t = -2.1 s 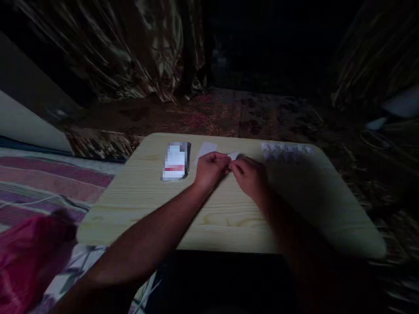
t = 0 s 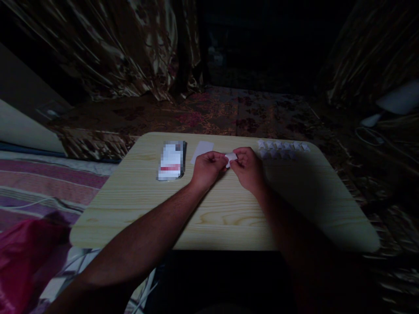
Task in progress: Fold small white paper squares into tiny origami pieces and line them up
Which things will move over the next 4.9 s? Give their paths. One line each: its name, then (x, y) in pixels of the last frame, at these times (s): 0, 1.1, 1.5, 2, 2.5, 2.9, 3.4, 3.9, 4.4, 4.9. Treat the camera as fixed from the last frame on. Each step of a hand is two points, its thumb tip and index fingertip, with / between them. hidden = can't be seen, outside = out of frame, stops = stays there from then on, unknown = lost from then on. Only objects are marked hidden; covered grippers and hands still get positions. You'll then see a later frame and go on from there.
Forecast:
right hand: (232, 161)/(234, 152) (231, 161)/(229, 161) (232, 163)/(228, 163) (232, 165)/(229, 162) (232, 164)/(230, 166) (232, 163)/(230, 166) (230, 160)/(231, 163) (231, 159)/(233, 161) (232, 160)/(234, 161) (231, 159)/(231, 158)

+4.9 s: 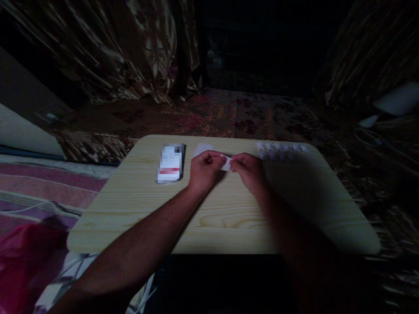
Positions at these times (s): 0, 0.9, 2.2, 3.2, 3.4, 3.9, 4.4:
right hand: (231, 161)/(230, 160) (232, 161)/(231, 163) (231, 161)/(231, 165) (228, 164)/(228, 168) stops

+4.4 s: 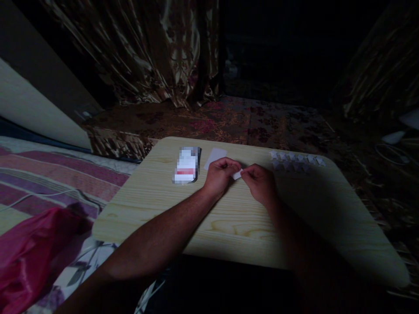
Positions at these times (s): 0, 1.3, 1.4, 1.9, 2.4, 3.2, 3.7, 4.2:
left hand: (240, 166)/(239, 167) (242, 168)/(240, 167) (241, 168)/(239, 167) (241, 168)/(239, 167) (242, 166)/(238, 168) (246, 170)/(240, 172) (245, 170)/(240, 173) (246, 171)/(242, 175)
right hand: (242, 172)/(242, 175) (242, 173)/(242, 175) (243, 173)/(242, 175) (242, 173)/(242, 176) (242, 173)/(243, 177) (248, 167)/(248, 169) stops

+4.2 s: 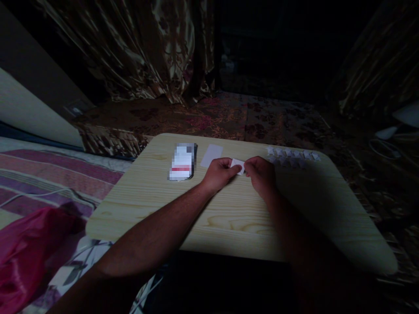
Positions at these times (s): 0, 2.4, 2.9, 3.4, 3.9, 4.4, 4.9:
left hand: (242, 167)/(238, 171) (239, 163)/(235, 168) (240, 164)/(236, 167) (238, 163)/(233, 165) (240, 165)/(235, 167) (238, 165)/(233, 156) (237, 165)/(233, 157)

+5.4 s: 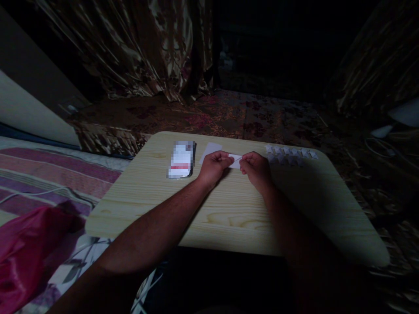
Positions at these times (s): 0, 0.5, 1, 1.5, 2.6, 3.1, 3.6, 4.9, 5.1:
small white folded paper: (235, 161) (232, 166) (234, 164) (234, 167) (234, 169) (235, 170) (236, 170) stops
left hand: (235, 160)/(232, 157) (235, 160)/(235, 159) (236, 163)/(236, 157) (235, 166)/(237, 159) (236, 170)/(236, 160) (235, 171)/(236, 161) (237, 172)/(237, 162) stops

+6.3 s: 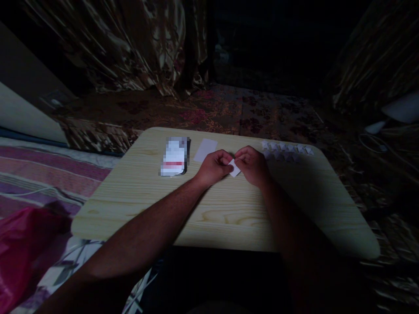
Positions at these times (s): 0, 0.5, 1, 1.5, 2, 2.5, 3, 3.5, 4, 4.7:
left hand: (235, 169)/(232, 163) (234, 163)/(231, 164) (234, 163)/(232, 164) (234, 163)/(231, 164) (232, 161)/(231, 164) (229, 155)/(228, 159) (229, 156)/(229, 160) (226, 154)/(225, 157) stops
right hand: (237, 161)/(236, 158) (235, 162)/(235, 159) (235, 162)/(235, 159) (235, 162)/(235, 160) (233, 162)/(234, 158) (233, 163)/(233, 164) (234, 163)/(234, 164) (231, 162)/(230, 162) stops

